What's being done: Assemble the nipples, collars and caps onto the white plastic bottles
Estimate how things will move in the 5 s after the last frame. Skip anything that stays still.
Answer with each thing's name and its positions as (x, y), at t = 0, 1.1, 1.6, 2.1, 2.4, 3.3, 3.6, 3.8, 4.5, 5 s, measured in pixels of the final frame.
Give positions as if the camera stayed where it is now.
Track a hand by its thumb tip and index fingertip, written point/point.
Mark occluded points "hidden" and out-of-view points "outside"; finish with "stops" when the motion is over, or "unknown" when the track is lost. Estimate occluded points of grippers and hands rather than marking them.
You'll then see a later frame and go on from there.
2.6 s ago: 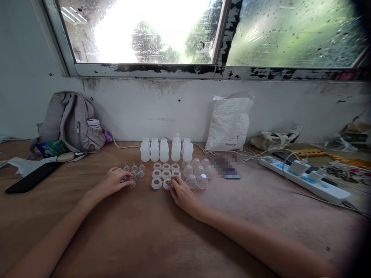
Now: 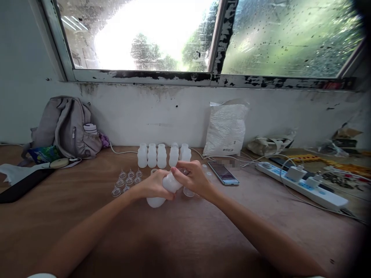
white plastic bottle: (159, 195) (165, 186) (159, 204) (157, 214) (154, 222) (156, 189) (158, 188) (158, 187) (161, 180) (164, 186)
clear dome cap: (179, 176) (178, 176) (178, 186) (179, 194) (181, 202) (199, 158) (215, 180) (214, 190) hidden hidden
white screw collar: (172, 182) (172, 181) (172, 191) (172, 199) (173, 207) (167, 177) (168, 175) (169, 174) (171, 170) (176, 176)
clear silicone nipple: hidden hidden hidden hidden hidden (173, 173) (173, 169) (174, 169) (177, 166) (183, 171)
left hand: (175, 199)/(175, 192) (171, 190)/(172, 180) (172, 207)/(175, 202) (162, 214)/(174, 213) (165, 216)/(172, 220) (171, 190)/(172, 177) (170, 190)/(172, 175) (173, 189)/(174, 175) (172, 182)/(169, 172) (177, 192)/(174, 186)
right hand: (172, 169)/(181, 179) (172, 167)/(184, 177) (173, 174)/(187, 181) (177, 182)/(187, 190) (180, 193)/(177, 196) (197, 162)/(195, 157) (215, 184)/(210, 177) (215, 193)/(211, 186) (165, 166)/(181, 171) (169, 173)/(189, 176)

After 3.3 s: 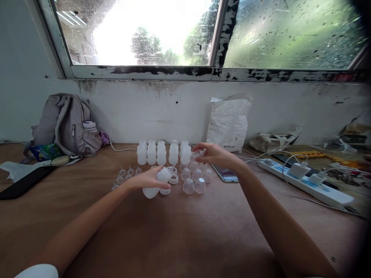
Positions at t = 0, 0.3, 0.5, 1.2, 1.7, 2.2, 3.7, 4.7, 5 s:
white plastic bottle: (154, 186) (156, 185) (156, 184) (159, 177) (161, 183) (159, 207) (156, 189) (159, 159) (154, 149)
clear dome cap: (197, 155) (214, 177) (213, 187) hidden hidden hidden (210, 188) stops
white screw collar: (165, 175) (166, 172) (167, 171) (168, 167) (173, 174) (174, 186) (174, 173) (169, 204) (169, 204)
clear silicone nipple: (171, 170) (171, 167) (172, 166) (174, 163) (180, 168) (181, 182) (179, 168) (170, 201) (170, 201)
left hand: (169, 188)/(171, 174) (168, 187)/(170, 172) (170, 186)/(172, 172) (170, 179)/(167, 170) (174, 189)/(171, 183) (173, 209)/(175, 205) (166, 190)/(173, 188) (162, 169)/(162, 154) (157, 157)/(150, 140)
right hand: (196, 159)/(193, 153) (214, 181)/(209, 174) (214, 190)/(211, 183) (162, 164)/(179, 169) (166, 171)/(186, 173) (166, 186)/(187, 181) (180, 182)/(168, 169) (169, 154)/(168, 151) (167, 144)/(168, 145)

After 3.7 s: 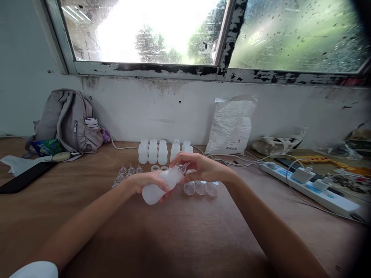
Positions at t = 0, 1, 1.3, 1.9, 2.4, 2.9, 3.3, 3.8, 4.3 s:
white plastic bottle: (157, 189) (161, 158) (157, 148) (174, 142) (176, 146) (176, 145) (176, 145) (175, 145) hidden
white screw collar: (177, 173) (170, 205) (170, 205) (170, 207) (170, 205) (169, 206) (170, 204) (169, 203) (170, 198)
clear silicone nipple: (183, 168) (171, 201) (171, 201) (170, 202) (170, 201) (170, 201) (170, 200) (169, 199) (172, 196)
left hand: (168, 190)/(175, 188) (164, 169)/(164, 153) (159, 156)/(153, 138) (171, 221)/(178, 201) (171, 218)/(176, 202) (172, 217)/(176, 202) (172, 215)/(176, 200) (171, 215)/(175, 200) (173, 210)/(179, 198)
right hand: (182, 183)/(171, 169) (172, 153)/(170, 150) (170, 143)/(171, 144) (177, 135)/(177, 135) (173, 139)/(175, 138) (172, 141)/(173, 141) (171, 141)/(171, 142) (167, 139)/(171, 144) (170, 134)/(171, 138)

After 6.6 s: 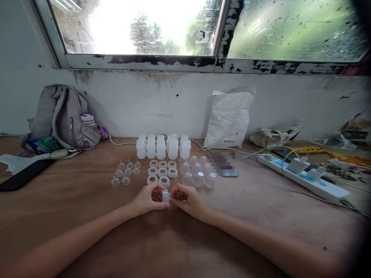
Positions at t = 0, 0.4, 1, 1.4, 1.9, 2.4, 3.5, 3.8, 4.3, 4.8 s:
white screw collar: (165, 196) (165, 192) (165, 198) (165, 197) (165, 195) (166, 197) (165, 191) (167, 192) (176, 189) (174, 184)
clear silicone nipple: (170, 196) (170, 192) (170, 198) (170, 198) (170, 195) (171, 197) (163, 191) (163, 191) (144, 172) (135, 176)
left hand: (169, 207)/(166, 192) (167, 201)/(166, 187) (167, 208)/(167, 192) (168, 207)/(168, 192) (167, 204)/(167, 190) (167, 205)/(168, 190) (169, 201)/(169, 184) (168, 202)/(169, 183) (150, 175)/(151, 169) (137, 179)/(139, 174)
right hand: (170, 201)/(173, 199) (171, 192)/(172, 188) (171, 199)/(169, 199) (171, 199)/(168, 198) (171, 196)/(170, 190) (172, 197)/(170, 193) (170, 197)/(168, 186) (169, 195)/(167, 185) (178, 194)/(173, 188) (179, 189)/(175, 187)

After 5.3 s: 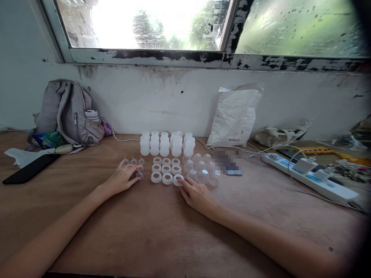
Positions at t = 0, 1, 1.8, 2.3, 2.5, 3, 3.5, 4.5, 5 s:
white baby bottle with clear cap: (177, 147) (176, 145) (159, 173) (165, 191) (166, 195) (165, 201) (168, 204) (170, 211) (170, 190)
left hand: (139, 178)/(143, 168) (136, 175)/(142, 173) (152, 189)/(145, 166) (158, 200)/(159, 185) (156, 205)/(160, 189) (161, 213)/(164, 196) (167, 219)/(170, 201) (165, 229)/(173, 219) (162, 203)/(167, 192)
right hand: (182, 187)/(177, 183) (179, 135)/(179, 130) (176, 162)/(176, 160) (172, 180)/(175, 188) (173, 184)/(179, 193) (177, 187)/(182, 199) (176, 188)/(187, 203) (186, 194)/(181, 204) (184, 186)/(181, 185)

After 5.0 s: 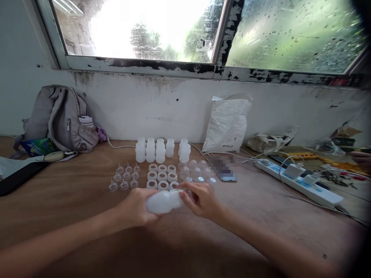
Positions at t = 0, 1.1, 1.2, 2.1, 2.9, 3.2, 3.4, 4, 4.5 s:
white baby bottle with clear cap: (166, 202) (168, 214) (168, 214) (167, 205) (168, 207) (167, 208) (167, 206) (167, 205) (166, 198)
left hand: (158, 215)/(162, 203) (165, 230)/(169, 213) (167, 231)/(169, 215) (159, 217)/(163, 199) (164, 221)/(164, 199) (168, 219)/(168, 199) (172, 214)/(170, 196) (174, 215)/(173, 196) (174, 211)/(169, 199)
right hand: (181, 197)/(178, 196) (178, 192)/(190, 208) (178, 192)/(191, 208) (178, 192)/(181, 200) (178, 202)/(176, 198) (173, 212)/(170, 198) (171, 195)/(171, 197) (174, 191)/(179, 201) (175, 198)/(168, 183)

